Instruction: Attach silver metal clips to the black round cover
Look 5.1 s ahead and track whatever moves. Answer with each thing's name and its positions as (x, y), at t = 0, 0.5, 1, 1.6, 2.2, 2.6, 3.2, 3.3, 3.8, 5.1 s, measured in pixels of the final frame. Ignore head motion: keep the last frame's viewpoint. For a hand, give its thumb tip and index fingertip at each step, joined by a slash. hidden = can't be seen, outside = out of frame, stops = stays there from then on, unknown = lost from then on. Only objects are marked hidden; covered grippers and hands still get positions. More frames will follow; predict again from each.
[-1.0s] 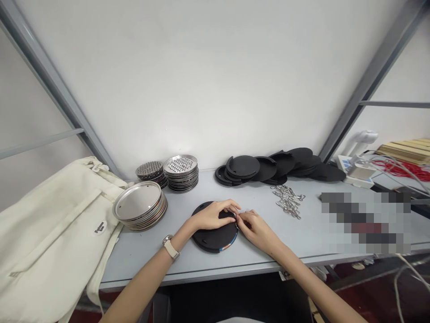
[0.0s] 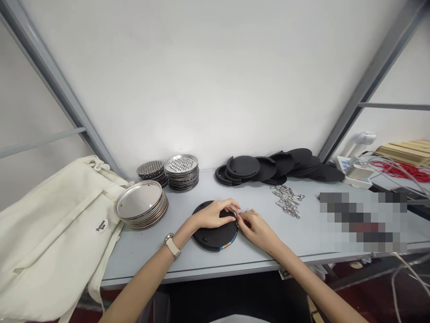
black round cover: (215, 226) (215, 226) (215, 226) (214, 226) (217, 236) stops
left hand: (235, 220)/(243, 211) (236, 220)/(242, 211) (234, 220)/(238, 213) (232, 221)/(236, 212) (234, 222)/(238, 205) (233, 223)/(236, 215) (233, 222)/(238, 217) stops

